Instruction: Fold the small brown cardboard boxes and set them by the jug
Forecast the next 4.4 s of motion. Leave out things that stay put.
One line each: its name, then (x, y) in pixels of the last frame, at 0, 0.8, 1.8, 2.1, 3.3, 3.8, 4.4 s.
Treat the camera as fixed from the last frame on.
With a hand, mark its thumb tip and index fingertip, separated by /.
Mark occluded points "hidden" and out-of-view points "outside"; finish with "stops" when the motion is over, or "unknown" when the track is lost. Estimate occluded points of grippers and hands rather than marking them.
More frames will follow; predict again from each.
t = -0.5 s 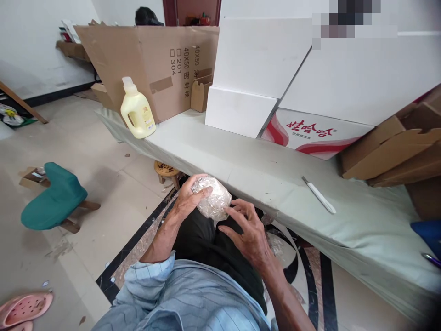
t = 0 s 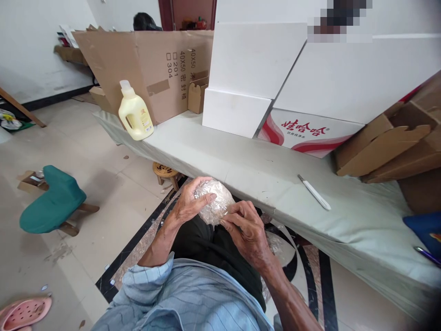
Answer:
plastic-wrapped bundle: (214, 200) (222, 211) (223, 213) (219, 216) (220, 201) (216, 193) (216, 197)
left hand: (216, 195)/(213, 182) (218, 200)/(227, 198) (220, 200)/(226, 193) (220, 201)/(227, 193) (212, 182)/(208, 195) (212, 177)/(210, 186) (218, 181)/(214, 192)
right hand: (222, 217)/(222, 225) (220, 225)/(224, 214) (219, 225)/(227, 225) (219, 228)/(225, 228) (224, 194)/(222, 197) (223, 184)/(223, 194) (221, 182)/(225, 196)

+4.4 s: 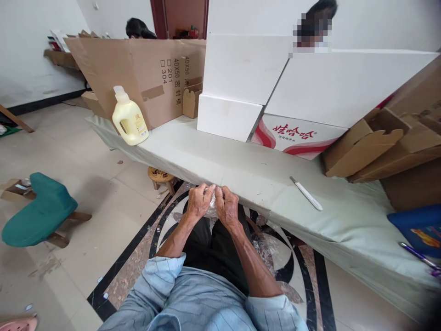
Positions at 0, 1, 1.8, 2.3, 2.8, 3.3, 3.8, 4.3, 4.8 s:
right hand: (217, 186)/(221, 200) (231, 188)/(221, 187) (220, 200)/(214, 192) (228, 196)/(216, 193) (222, 198)/(219, 210) (224, 197)/(222, 214) (225, 197)/(220, 208) (222, 198)/(215, 203) (228, 198)/(220, 206)

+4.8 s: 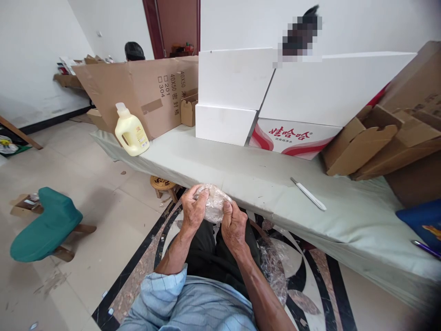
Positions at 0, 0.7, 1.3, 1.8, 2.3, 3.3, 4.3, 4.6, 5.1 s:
left hand: (209, 188)/(209, 189) (208, 185)/(205, 185) (216, 198)/(206, 182) (211, 201)/(208, 186) (215, 215)/(210, 197) (213, 211)/(205, 195) (216, 211)/(209, 194) (217, 209)/(209, 191) (217, 206)/(214, 193)
right hand: (227, 202)/(220, 211) (229, 202)/(224, 217) (235, 203)/(228, 217) (232, 208)/(232, 226) (237, 203)/(234, 204) (243, 204)/(239, 204) (228, 213)/(226, 201) (224, 210)/(221, 200) (222, 210)/(219, 200)

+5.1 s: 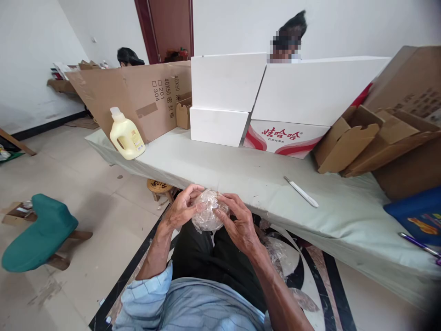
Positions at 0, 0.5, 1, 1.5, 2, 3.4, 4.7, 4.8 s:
plastic-wrapped bundle: (208, 211) (209, 207) (211, 202) (214, 202) (210, 212) (253, 151) stops
small brown cardboard box: (183, 116) (183, 116) (183, 116) (183, 116) (183, 116) (168, 124) (233, 178) (231, 172)
left hand: (211, 205)/(208, 193) (206, 190)/(203, 189) (205, 185)/(202, 185) (209, 188)/(208, 187) (211, 193)/(212, 197) (160, 129)/(161, 130) (207, 192)/(202, 167) (204, 185)/(203, 166)
right hand: (216, 209)/(213, 200) (213, 216)/(218, 190) (216, 225)/(209, 228) (216, 217)/(227, 204) (212, 220)/(217, 218) (259, 156)/(265, 156) (259, 175)/(253, 185) (259, 176)/(253, 185)

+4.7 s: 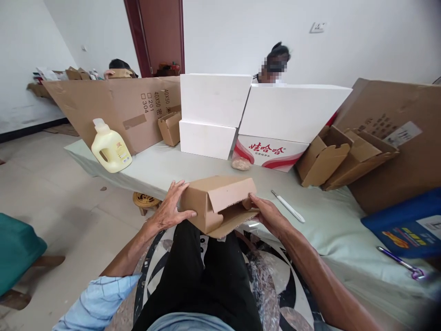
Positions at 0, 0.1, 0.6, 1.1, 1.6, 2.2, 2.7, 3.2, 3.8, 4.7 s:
small brown cardboard box: (219, 204) (218, 198) (218, 196) (215, 189) (208, 182) (204, 170) (209, 158) (214, 168) (214, 170) (217, 172)
left hand: (194, 211)/(190, 183) (191, 204)/(190, 182) (196, 217)/(194, 173) (193, 213)/(191, 175) (193, 208)/(190, 175) (194, 204)/(193, 179) (196, 196)/(197, 185) (193, 196)/(195, 189) (190, 202)/(193, 193) (191, 201)/(195, 191)
right hand: (247, 193)/(241, 201) (247, 194)/(241, 202) (250, 192)/(241, 200) (231, 198)/(227, 186) (222, 196)/(219, 180) (227, 188)/(220, 189) (226, 192)/(219, 196) (246, 156)/(248, 162) (244, 163)/(246, 163) (240, 167)/(242, 162)

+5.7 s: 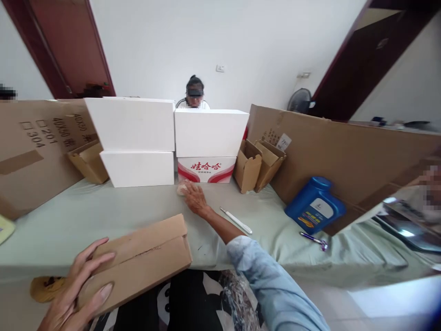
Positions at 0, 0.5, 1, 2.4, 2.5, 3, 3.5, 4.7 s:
small brown cardboard box: (136, 264) (136, 262) (137, 260) (152, 277) (154, 276) (154, 284) (156, 278) (158, 270)
right hand: (185, 198)/(181, 190) (185, 192)/(182, 188) (183, 214)/(175, 206) (184, 289)/(179, 244) (188, 284)/(177, 248) (192, 285)/(179, 254) (198, 288)/(202, 252) (190, 279)/(191, 266)

